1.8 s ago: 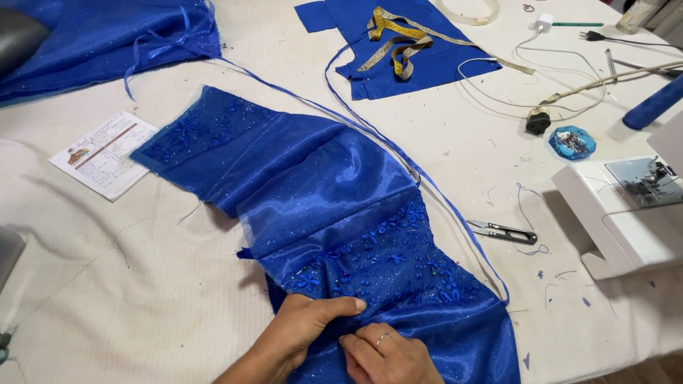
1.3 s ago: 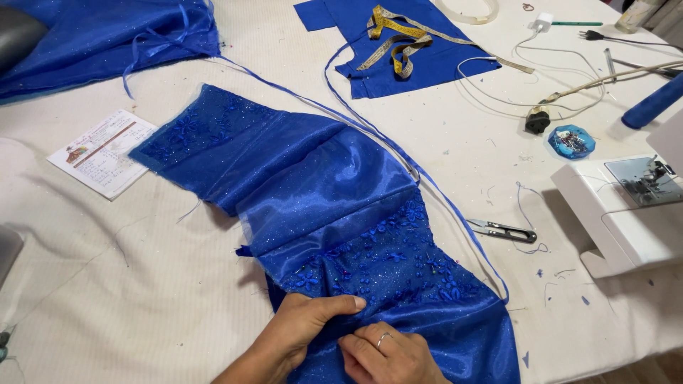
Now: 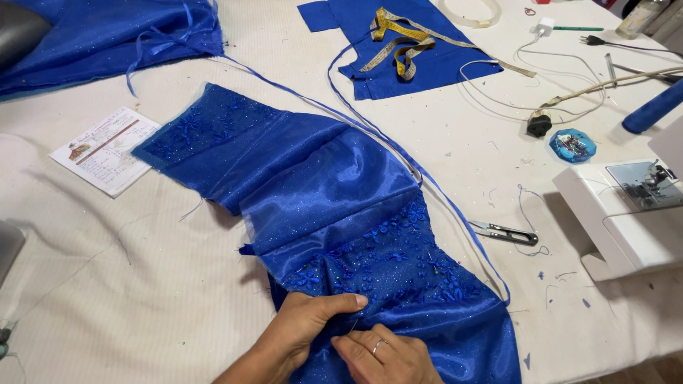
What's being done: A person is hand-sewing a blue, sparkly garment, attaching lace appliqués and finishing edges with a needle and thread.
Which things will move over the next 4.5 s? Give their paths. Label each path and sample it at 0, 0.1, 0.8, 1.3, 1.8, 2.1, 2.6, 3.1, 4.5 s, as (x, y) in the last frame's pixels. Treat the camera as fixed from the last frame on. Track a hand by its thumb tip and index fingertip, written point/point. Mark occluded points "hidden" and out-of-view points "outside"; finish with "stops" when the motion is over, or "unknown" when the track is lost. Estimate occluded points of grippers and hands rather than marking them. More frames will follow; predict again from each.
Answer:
sewing needle with thread: (353, 326) (353, 327) (354, 328) (353, 330) (354, 327) (354, 325) (356, 325) (356, 324) (370, 299)
right hand: (348, 346)/(337, 338) (352, 345)/(338, 338) (349, 341)/(338, 345) (348, 350)/(336, 345) (356, 340)/(337, 337) (357, 341)/(338, 335) (341, 339)/(341, 341) (342, 337)/(342, 337) (359, 334)/(373, 340)

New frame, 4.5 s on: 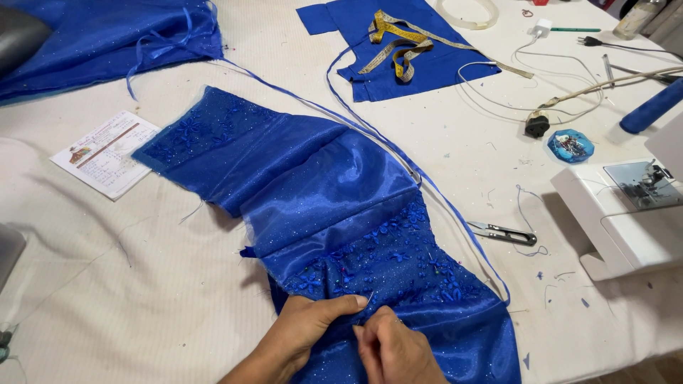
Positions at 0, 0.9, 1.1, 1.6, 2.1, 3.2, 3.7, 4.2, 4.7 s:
blue sparkly garment with lace: (338, 221) (333, 222) (334, 223) (329, 226) (327, 227) stops
sewing needle with thread: (369, 300) (368, 302) (401, 264) (470, 201) (525, 145) (544, 130) (481, 205) (423, 274) (370, 335)
left hand: (366, 301)/(358, 286) (364, 306)/(359, 292) (361, 312)/(359, 289) (353, 306)/(350, 300) (351, 308)/(350, 295) (360, 324)/(353, 292) (354, 326)/(355, 311) (355, 319)/(355, 305) (354, 320)/(353, 309)
right hand: (358, 335)/(372, 340) (369, 295)/(373, 299) (405, 259)/(408, 261) (471, 208)/(470, 202) (518, 148)/(524, 149) (536, 129)/(548, 126) unknown

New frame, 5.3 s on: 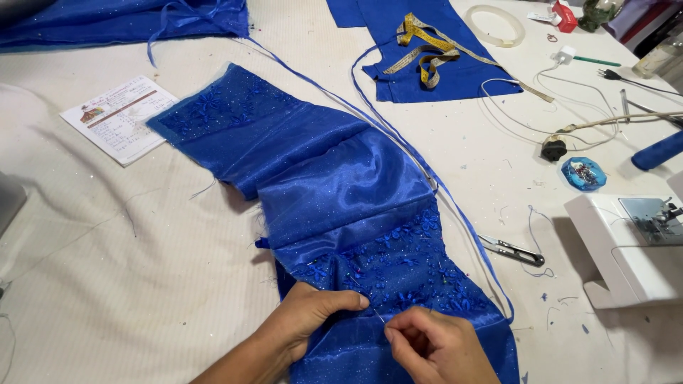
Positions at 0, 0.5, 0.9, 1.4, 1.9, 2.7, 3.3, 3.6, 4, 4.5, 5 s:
sewing needle with thread: (380, 318) (379, 317) (379, 317) (376, 318) (372, 320) (364, 321) (367, 319) hidden hidden hidden hidden
left hand: (368, 303)/(363, 295) (367, 303)/(364, 294) (368, 303)/(363, 292) (366, 303)/(364, 291) (368, 300)/(362, 298) (373, 305)/(366, 298) (374, 308)/(366, 304) (373, 310)/(367, 312) (375, 311)/(369, 314) (375, 306)/(363, 303) (378, 309)/(368, 312)
right hand: (389, 335)/(387, 338) (389, 335)/(387, 338) (388, 335)/(387, 339) (376, 343)/(374, 334) (367, 356)/(363, 334) (347, 335)/(348, 330) (349, 327)/(349, 326) (357, 323)/(348, 324) (353, 322)/(352, 323) (359, 322)/(354, 324) (359, 322)/(356, 323)

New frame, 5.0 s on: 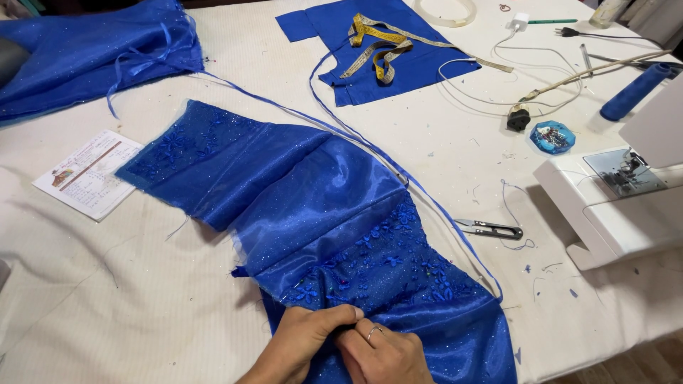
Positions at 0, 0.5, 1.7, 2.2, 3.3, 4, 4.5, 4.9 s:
sewing needle with thread: hidden hidden (354, 315) (354, 322) (377, 326) (372, 314) (374, 311) (372, 307)
left hand: (361, 313)/(351, 318) (363, 313)/(356, 312) (353, 314)/(350, 297) (353, 315)/(351, 303) (350, 315)/(351, 296) (350, 319)/(352, 291) stops
right hand: (342, 330)/(341, 331) (346, 336)/(337, 334) (373, 298)/(371, 295) (359, 306)/(367, 307) (387, 334)/(381, 329) (382, 324)/(379, 319) (383, 322)/(381, 315) (376, 320)/(360, 300)

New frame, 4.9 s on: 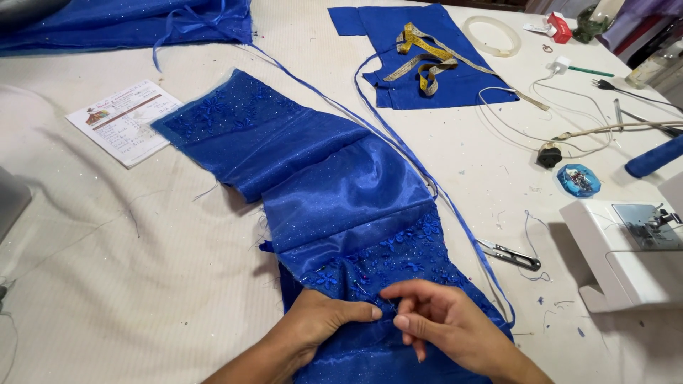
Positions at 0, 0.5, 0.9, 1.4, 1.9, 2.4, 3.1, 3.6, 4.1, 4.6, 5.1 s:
sewing needle with thread: (393, 306) (401, 291) (445, 233) (486, 182) (522, 136) (527, 100) (488, 92) (440, 201) (391, 314) stops
left hand: (382, 311)/(376, 283) (382, 310)/(374, 280) (382, 310)/(375, 282) (372, 299)/(373, 294) (370, 301)/(371, 297) (369, 300)/(371, 295) (388, 313)/(365, 271) (383, 316)/(369, 285) (377, 318)/(375, 291) stops
right hand: (396, 319)/(380, 297) (406, 292)/(401, 294) (449, 236)/(441, 234) (487, 192)/(481, 175) (515, 141)/(520, 125) (518, 104)/(526, 91) (477, 93)/(480, 82) (460, 176)/(453, 173) (412, 314)/(400, 304) (408, 320)/(395, 307) (407, 318)/(397, 305)

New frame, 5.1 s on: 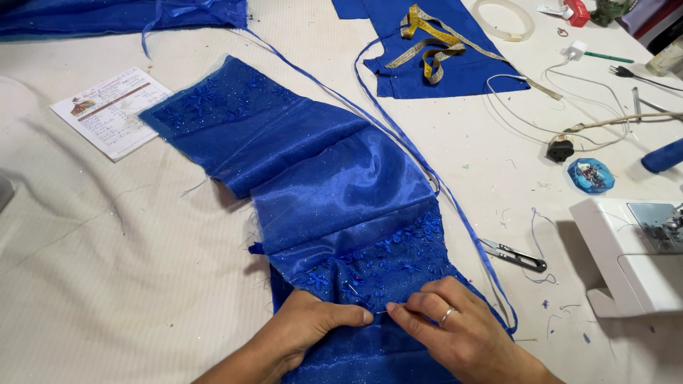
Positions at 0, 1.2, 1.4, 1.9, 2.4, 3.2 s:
left hand: (373, 316)/(371, 283) (366, 306)/(363, 305) (363, 305)/(362, 307) (373, 313)/(374, 285) (372, 315)/(372, 287) (373, 315)/(373, 296)
right hand: (403, 317)/(392, 304) (395, 315)/(388, 304) (396, 316)/(385, 303) (393, 307)/(384, 301) stops

